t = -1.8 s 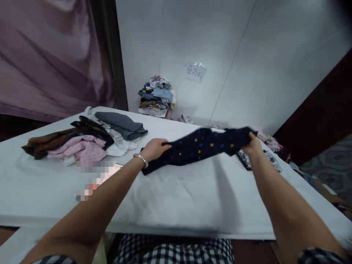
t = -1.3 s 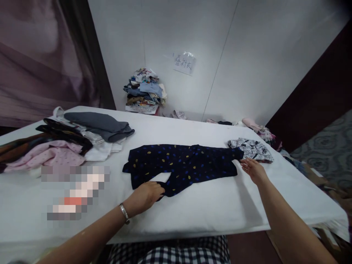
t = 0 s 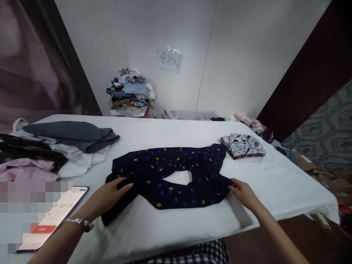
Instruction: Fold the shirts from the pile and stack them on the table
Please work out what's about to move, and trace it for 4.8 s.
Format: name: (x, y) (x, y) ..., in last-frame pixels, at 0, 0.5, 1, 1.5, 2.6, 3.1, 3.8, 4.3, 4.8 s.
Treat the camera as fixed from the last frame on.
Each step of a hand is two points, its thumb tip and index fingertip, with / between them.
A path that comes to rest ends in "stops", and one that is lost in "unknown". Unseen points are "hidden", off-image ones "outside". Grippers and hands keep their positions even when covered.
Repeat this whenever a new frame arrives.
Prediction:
navy shirt with blue and yellow dots: (173, 163) (170, 164) (177, 161) (178, 157) (182, 158) (184, 160) (173, 179) (167, 178) (172, 175)
right hand: (226, 185)/(225, 183) (191, 155)/(185, 153) (198, 147)/(194, 147) (187, 133)/(187, 129) (210, 187)/(198, 182) unknown

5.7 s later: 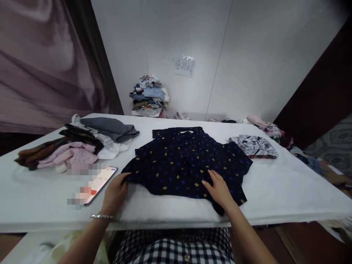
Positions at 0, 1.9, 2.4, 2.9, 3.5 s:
navy shirt with blue and yellow dots: (187, 163) (178, 153) (181, 153) (185, 169) (187, 166)
right hand: (204, 182)/(207, 171) (227, 156)/(229, 150) (246, 156)/(246, 159) (250, 173)/(252, 177) (249, 172)/(251, 177)

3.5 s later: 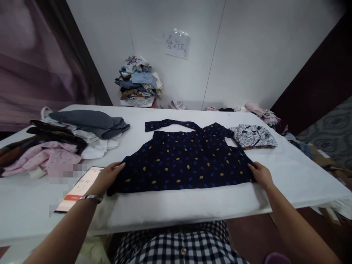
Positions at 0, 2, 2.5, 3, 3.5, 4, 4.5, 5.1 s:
navy shirt with blue and yellow dots: (184, 161) (195, 159) (179, 159) (184, 161) (186, 160) (188, 160) (183, 162) (181, 163)
right hand: (248, 164)/(250, 168) (246, 163)/(244, 163) (247, 164)/(245, 163) (252, 167)/(250, 164) (253, 168)/(249, 162) (249, 167)/(244, 162) (252, 176)/(246, 171) (209, 164)/(207, 157)

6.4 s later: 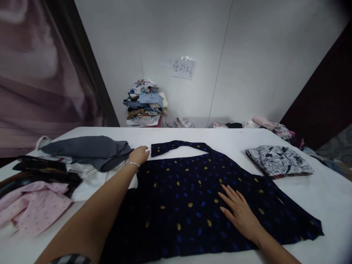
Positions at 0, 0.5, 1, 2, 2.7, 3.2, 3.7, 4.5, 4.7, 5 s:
navy shirt with blue and yellow dots: (193, 202) (196, 199) (197, 212) (192, 206) (201, 224) (201, 230) (200, 222) (190, 205) (191, 209) (194, 210)
left hand: (147, 152)/(146, 150) (164, 131)/(163, 131) (230, 187)/(241, 190) (153, 163)/(154, 163) (141, 202)/(148, 203) (140, 206)/(145, 207) (153, 214)/(151, 212) unknown
right hand: (222, 209)/(218, 194) (222, 208)/(218, 192) (217, 180)/(216, 163) (329, 96)/(306, 101) outside outside (340, 233)/(325, 219) (258, 183)/(257, 188) (261, 179)/(257, 184) (239, 174)/(246, 163)

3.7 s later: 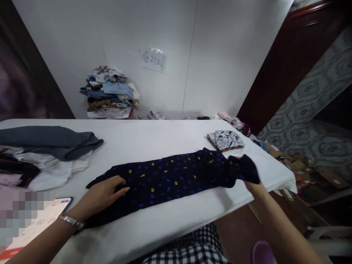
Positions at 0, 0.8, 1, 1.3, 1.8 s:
right hand: (235, 164)/(232, 161) (211, 156)/(211, 160) (213, 153)/(211, 158) (198, 152)/(204, 144) (208, 152)/(207, 149)

